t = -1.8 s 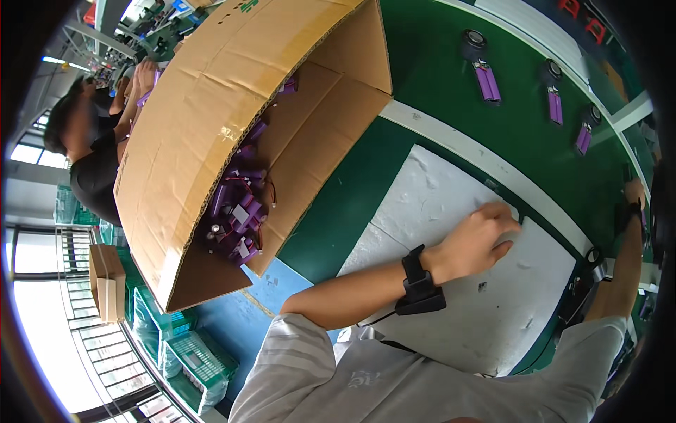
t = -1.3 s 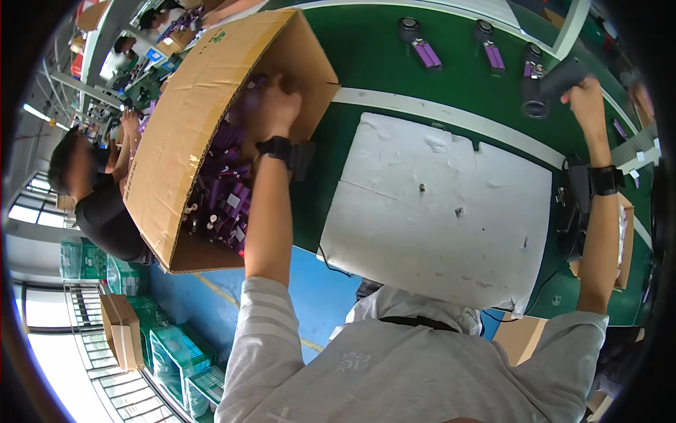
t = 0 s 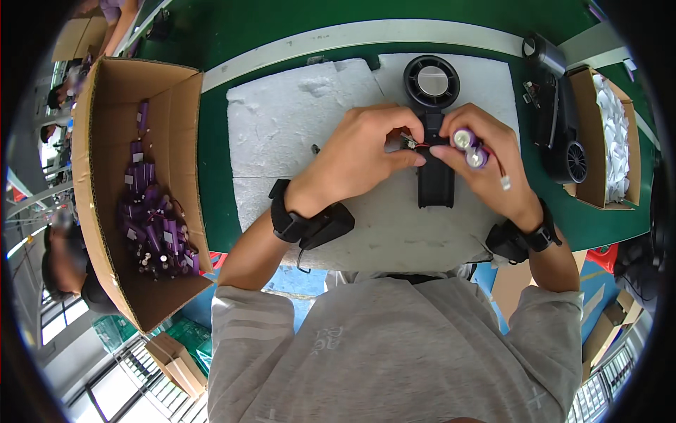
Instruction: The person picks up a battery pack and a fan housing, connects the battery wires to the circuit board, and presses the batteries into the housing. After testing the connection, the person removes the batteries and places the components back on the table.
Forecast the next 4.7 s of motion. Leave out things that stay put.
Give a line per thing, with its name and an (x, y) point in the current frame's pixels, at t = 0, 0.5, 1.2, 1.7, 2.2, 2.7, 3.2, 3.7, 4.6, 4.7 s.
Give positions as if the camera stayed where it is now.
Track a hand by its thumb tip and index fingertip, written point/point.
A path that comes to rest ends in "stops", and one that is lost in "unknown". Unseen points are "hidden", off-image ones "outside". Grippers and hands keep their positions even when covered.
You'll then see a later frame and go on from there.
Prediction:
purple two-cell battery pack: (470, 148) (457, 179) (455, 184) (482, 150) (474, 192) (484, 162) (480, 158) (484, 164) (475, 170) (476, 170)
left hand: (412, 165)/(415, 141) (417, 167)/(419, 142) (416, 172)/(427, 159) (412, 169)/(417, 160) (432, 179)/(427, 159) (419, 158)/(423, 149) (418, 159)/(423, 148) (409, 165)/(425, 134) (413, 159)/(422, 124) (412, 159)/(422, 125)
right hand: (438, 148)/(452, 134) (440, 168)/(438, 158) (442, 179)/(435, 159) (482, 111)/(475, 138) (445, 182)/(462, 185) (444, 159)/(442, 149) (441, 153)/(436, 144) (447, 159)/(440, 149) (440, 157)/(438, 148) (440, 157)/(438, 148)

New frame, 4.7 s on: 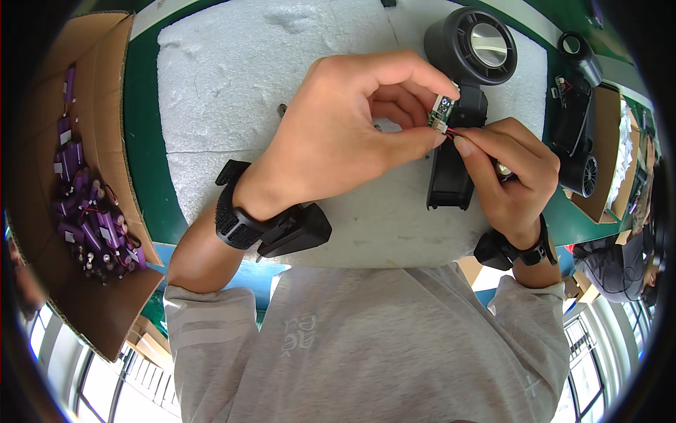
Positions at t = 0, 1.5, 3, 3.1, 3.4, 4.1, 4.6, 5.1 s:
black handheld fan housing: (468, 102) (458, 95) (458, 100) (458, 100) (458, 99) (456, 95) stops
purple two-cell battery pack: (503, 169) (496, 145) (506, 150) (505, 151) (504, 146) stops
left hand: (425, 138)/(449, 97) (416, 121)/(450, 108) (424, 131)/(457, 97) (423, 132)/(457, 97) (423, 130)/(455, 96) (422, 122)/(448, 88) stops
right hand: (457, 141)/(459, 130) (450, 128)/(466, 97) (456, 130)/(463, 111) (457, 129)/(463, 110) (456, 122)/(464, 104) (456, 115)/(469, 100) stops

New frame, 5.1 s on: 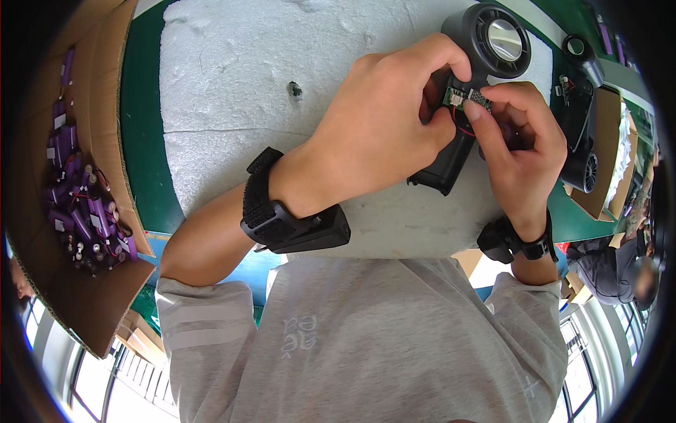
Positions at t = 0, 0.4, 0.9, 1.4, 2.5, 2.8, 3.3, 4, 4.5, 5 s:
black handheld fan housing: (471, 84) (471, 85) (467, 96) (466, 92) (426, 65) (434, 53) (423, 55) (425, 62) (435, 57) (432, 54)
purple two-cell battery pack: (514, 135) (515, 137) (516, 138) (508, 165) (479, 108) (482, 99) (476, 103) (488, 106) stops
left hand: (432, 113)/(456, 76) (434, 113)/(457, 79) (444, 106)/(475, 92) (442, 111)/(474, 106) (398, 95)/(437, 74) (403, 84)/(437, 64) (390, 87)/(424, 64) (395, 89)/(429, 65) (420, 89)/(452, 69) (414, 84)/(446, 63)
right hand: (466, 107)/(482, 94) (467, 109)/(482, 95) (470, 111)/(486, 99) (470, 192)/(477, 111) (484, 137)/(495, 129) (481, 129)/(488, 125) (476, 124)/(484, 118) (619, 157)/(624, 152) unknown

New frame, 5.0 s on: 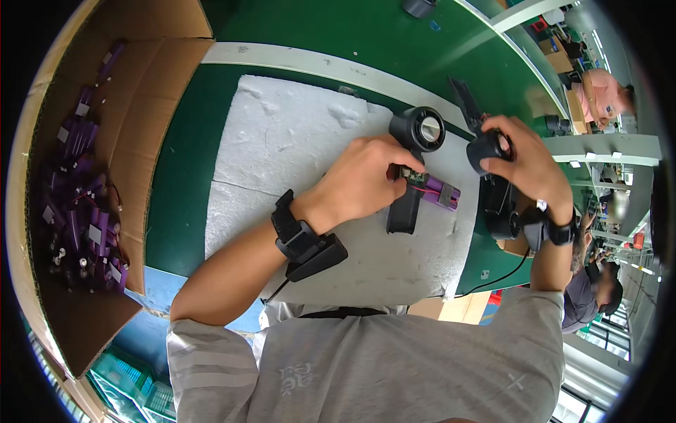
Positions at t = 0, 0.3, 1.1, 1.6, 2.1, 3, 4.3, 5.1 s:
black handheld fan housing: (410, 164) (414, 165) (412, 160) (414, 160) (411, 161) (413, 157) outside outside
purple two-cell battery pack: (440, 192) (440, 192) (438, 232) (429, 231) (397, 228) (390, 223) outside outside
black handheld fan housing: (481, 129) (486, 173) stops
left hand: (397, 183)/(418, 170) (393, 184)/(416, 170) (388, 190)/(412, 169) (391, 193)/(412, 173) (388, 191)/(413, 172) (388, 200)/(409, 168) (372, 138)/(377, 109) outside
right hand: (489, 157)/(487, 124) (481, 213)/(485, 178) (446, 272)/(418, 195) (431, 263)/(423, 194) (400, 248)/(405, 199) (393, 238)/(405, 202) (408, 205)/(412, 185) (404, 225)/(408, 220)

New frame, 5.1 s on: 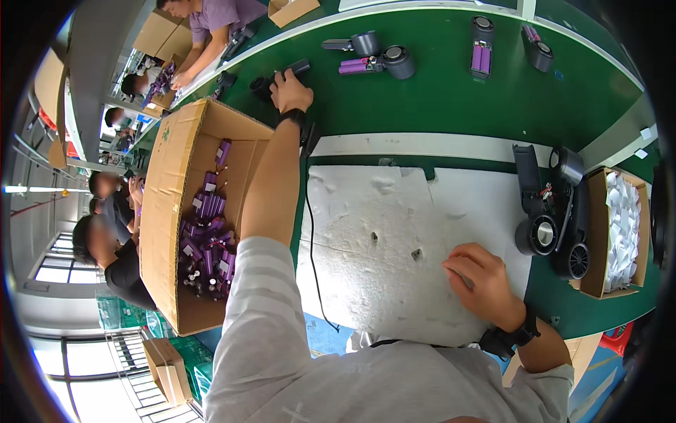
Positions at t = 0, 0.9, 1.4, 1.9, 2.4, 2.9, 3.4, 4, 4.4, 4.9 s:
black handheld fan housing: (279, 79) (439, 242) (454, 243) (460, 234) stops
purple two-cell battery pack: hidden hidden hidden hidden (482, 297) (485, 269) (473, 278) (471, 283) (485, 259) (482, 266)
left hand: (301, 86)/(290, 68) (457, 234)/(453, 207) (233, 225)/(218, 226) (208, 239)/(216, 245) (452, 294)/(453, 278) (437, 252)/(444, 242) (430, 264)/(447, 252) (429, 265)/(447, 257) (435, 261)/(443, 249) (441, 254)/(445, 247)
right hand: (452, 270)/(451, 266) (477, 247)/(479, 202) (469, 246)/(476, 201) (474, 238)/(482, 201) (460, 269)/(483, 246) (460, 254)/(476, 250) (455, 263)/(460, 261) (460, 272)/(455, 262) (465, 258)/(475, 242) (457, 254)/(456, 243)

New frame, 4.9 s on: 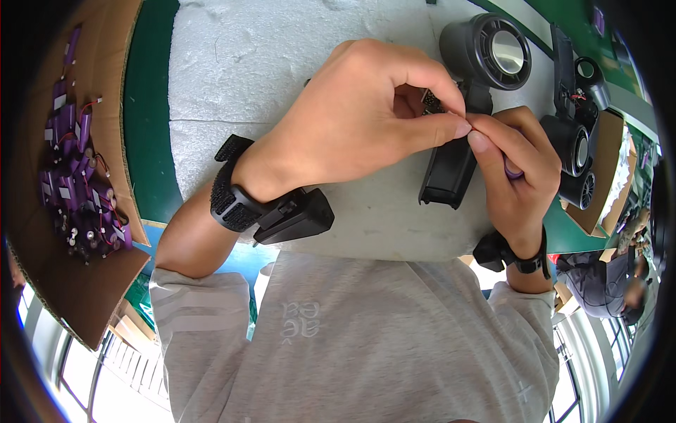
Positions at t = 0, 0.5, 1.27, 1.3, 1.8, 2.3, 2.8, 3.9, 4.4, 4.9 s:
purple two-cell battery pack: (512, 168) (507, 165) (507, 166) (507, 166) (506, 167) (508, 153) (500, 147) (513, 145) (513, 154) (510, 153)
left hand: (439, 128)/(448, 118) (422, 129)/(462, 99) (441, 129)/(490, 115) (442, 130)/(491, 110) (444, 134)/(471, 84) (426, 117)/(474, 96) (423, 113)/(459, 95) (439, 123)/(475, 91) (434, 130)/(464, 98) (439, 121)/(458, 94)

